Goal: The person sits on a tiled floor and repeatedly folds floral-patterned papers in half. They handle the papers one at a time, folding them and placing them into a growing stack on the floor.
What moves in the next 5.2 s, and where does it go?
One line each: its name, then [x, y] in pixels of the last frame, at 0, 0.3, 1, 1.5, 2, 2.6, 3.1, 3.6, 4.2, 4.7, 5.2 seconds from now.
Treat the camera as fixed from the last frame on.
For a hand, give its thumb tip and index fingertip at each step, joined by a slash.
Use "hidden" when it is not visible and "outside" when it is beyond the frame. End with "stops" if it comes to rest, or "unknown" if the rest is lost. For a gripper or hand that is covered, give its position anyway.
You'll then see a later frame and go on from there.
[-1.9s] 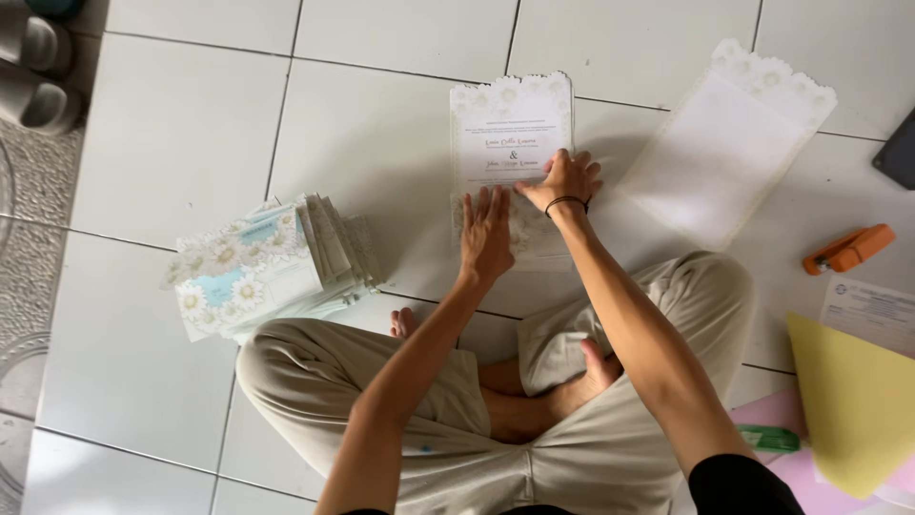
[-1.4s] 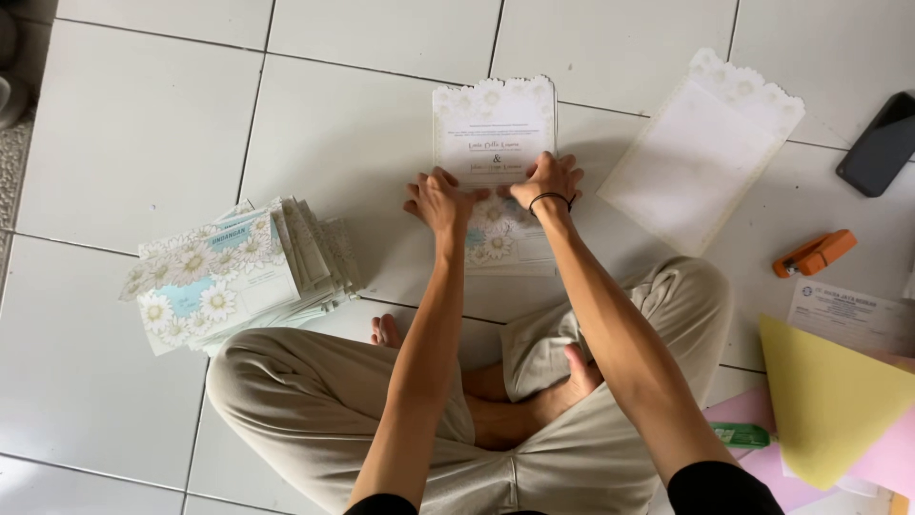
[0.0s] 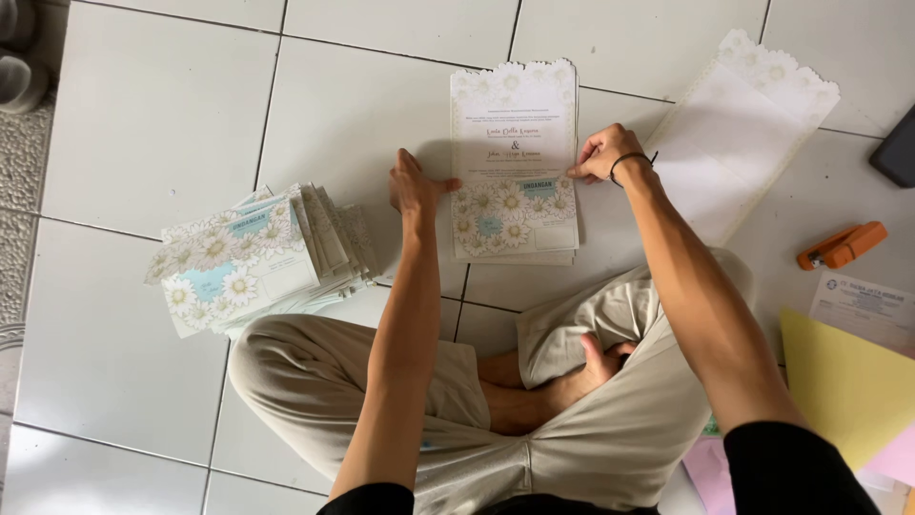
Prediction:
daisy-patterned invitation card: [515, 216] [515, 216] [262, 192] [239, 259] stops
daisy-patterned invitation card: [513, 146] [513, 146] [513, 146] [513, 146] [518, 156] [516, 152] [515, 155] [519, 146] [519, 143] [521, 138] [523, 128]
left hand: [471, 190]/[420, 171] [462, 182]/[411, 169] [426, 235]/[422, 224] [453, 228]/[431, 219] [518, 261]/[506, 234] [498, 247]/[506, 242] [468, 226]/[477, 205] [491, 196]/[467, 187] [518, 191]/[461, 167] [511, 193]/[471, 173] [494, 164]/[468, 146]
right hand: [566, 185]/[577, 173] [546, 208]/[546, 178] [316, 179]/[303, 148] [435, 202]/[426, 196] [510, 267]/[512, 233] [533, 243]/[528, 239] [556, 231]/[553, 223] [558, 195]/[577, 198] [544, 188]/[590, 162] [550, 191]/[581, 183] [552, 171]/[590, 145]

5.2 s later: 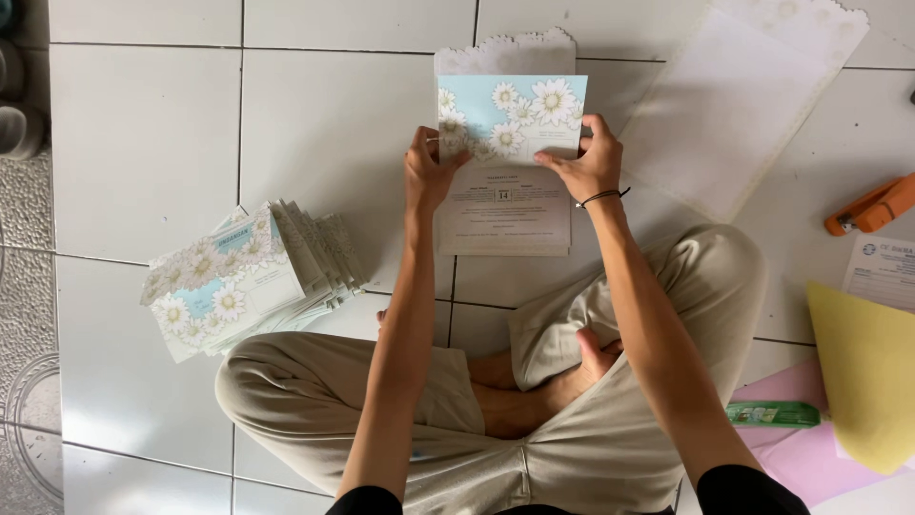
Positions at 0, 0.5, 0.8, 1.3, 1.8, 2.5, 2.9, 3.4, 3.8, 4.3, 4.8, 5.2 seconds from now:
daisy-patterned invitation card: [509, 112] [507, 111] [508, 111] [506, 114] [507, 120] [514, 122] [511, 149] [516, 166] [517, 155] [514, 145] [520, 137] [520, 135]
left hand: [475, 157]/[447, 141] [492, 160]/[438, 148] [498, 175]/[452, 170] [499, 175]/[453, 166] [520, 176]/[450, 163] [491, 186]/[455, 195] [439, 216]/[486, 201] [471, 229]/[488, 212] [479, 213]/[481, 206] [504, 201]/[453, 179] [503, 181]/[452, 168] [514, 196]/[450, 170]
right hand: [538, 157]/[577, 124] [532, 160]/[578, 120] [536, 164]/[579, 132] [533, 163]/[580, 139] [531, 170]/[588, 139] [548, 174]/[577, 159] [565, 209]/[551, 192] [565, 221]/[553, 212] [580, 239]/[551, 209] [559, 190]/[578, 187] [550, 191]/[583, 184] [550, 190]/[588, 181]

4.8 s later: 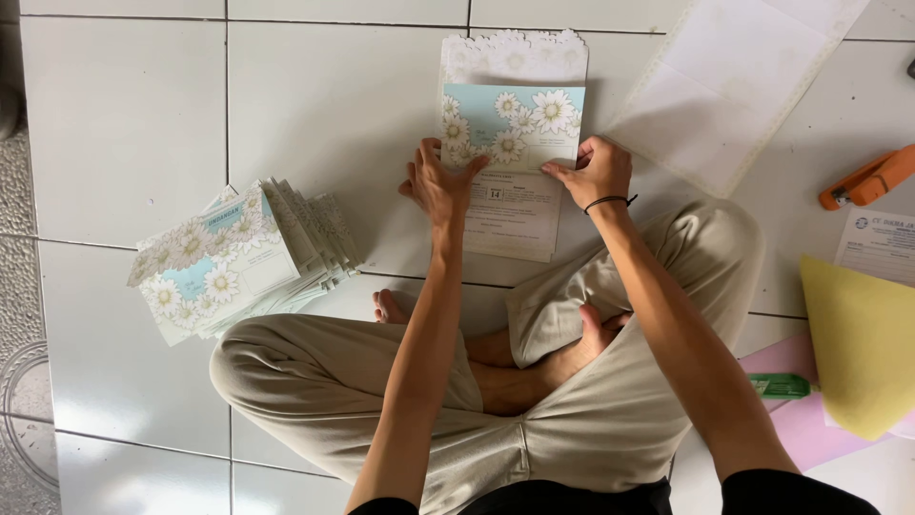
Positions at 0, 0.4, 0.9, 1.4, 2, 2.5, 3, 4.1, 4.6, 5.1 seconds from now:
daisy-patterned invitation card: [512, 116] [511, 115] [513, 114] [513, 116] [498, 142] [503, 156] [505, 154] stops
left hand: [496, 162]/[443, 149] [506, 178]/[441, 151] [510, 180]/[442, 152] [494, 180]/[453, 167] [440, 205]/[479, 214] [488, 211]/[484, 200] [491, 198]/[446, 209] [523, 199]/[434, 175] [468, 207]/[392, 185] [451, 207]/[388, 184]
right hand: [543, 172]/[576, 165] [543, 172]/[581, 162] [559, 164]/[581, 158] [559, 166]/[580, 160] [557, 190]/[545, 183] [544, 201]/[546, 189] [535, 192]/[583, 205] [512, 202]/[587, 165] [516, 202]/[585, 163] [563, 197]/[589, 184]

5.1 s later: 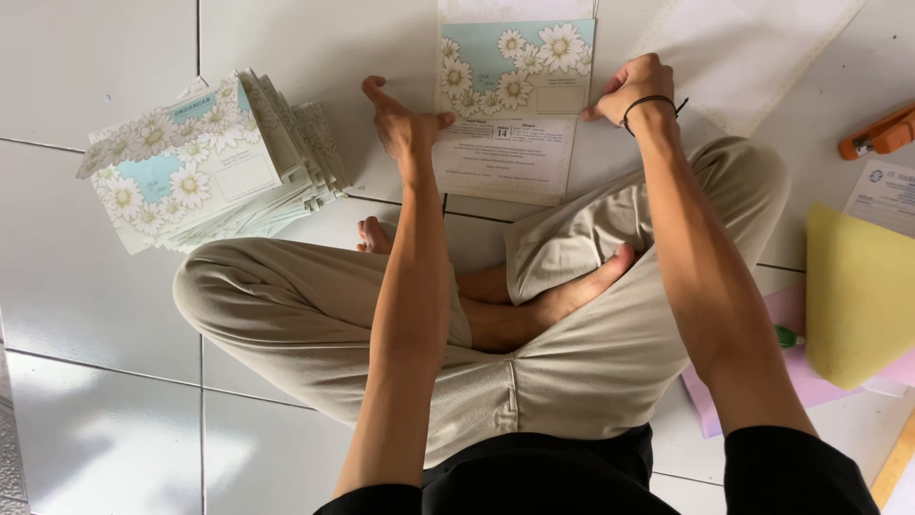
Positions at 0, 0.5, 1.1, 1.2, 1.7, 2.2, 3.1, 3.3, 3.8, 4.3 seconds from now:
daisy-patterned invitation card: [516, 60] [515, 51] [518, 57] [517, 58] [519, 48] [514, 47] [519, 59] [517, 71] [520, 89] [519, 89]
left hand: [454, 127]/[385, 93] [540, 145]/[537, 100] [469, 163]/[468, 120] [468, 162]/[467, 121] [464, 130]/[454, 112] [497, 95]/[462, 29] [488, 88]/[510, 20] [485, 66]/[509, 42] [497, 126]/[519, 54] [492, 122]/[471, 43]
right hand: [576, 124]/[606, 110] [574, 122]/[600, 100] [556, 121]/[599, 99] [567, 121]/[596, 107] [560, 127]/[582, 94] [561, 67]/[580, 53] [555, 48]/outside [559, 49]/[554, 31] [553, 112]/[538, 49] [550, 118]/[548, 47]

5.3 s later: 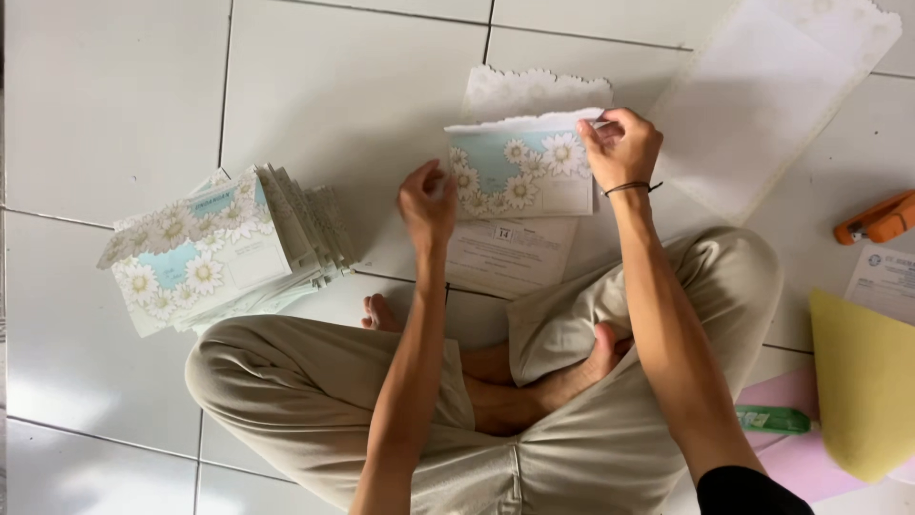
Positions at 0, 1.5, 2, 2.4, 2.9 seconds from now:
daisy-patterned invitation card: [520, 167] [545, 118] [552, 145] [545, 160] [542, 175]
left hand: [456, 186]/[441, 170] [477, 160]/[474, 162] [493, 173]/[494, 161] [482, 164]/[476, 155] [510, 152]/[493, 146]
right hand: [577, 126]/[595, 121] [617, 107]/[663, 105] [524, 139]/[567, 92] [534, 162]/[559, 160] [541, 171]/[538, 140]

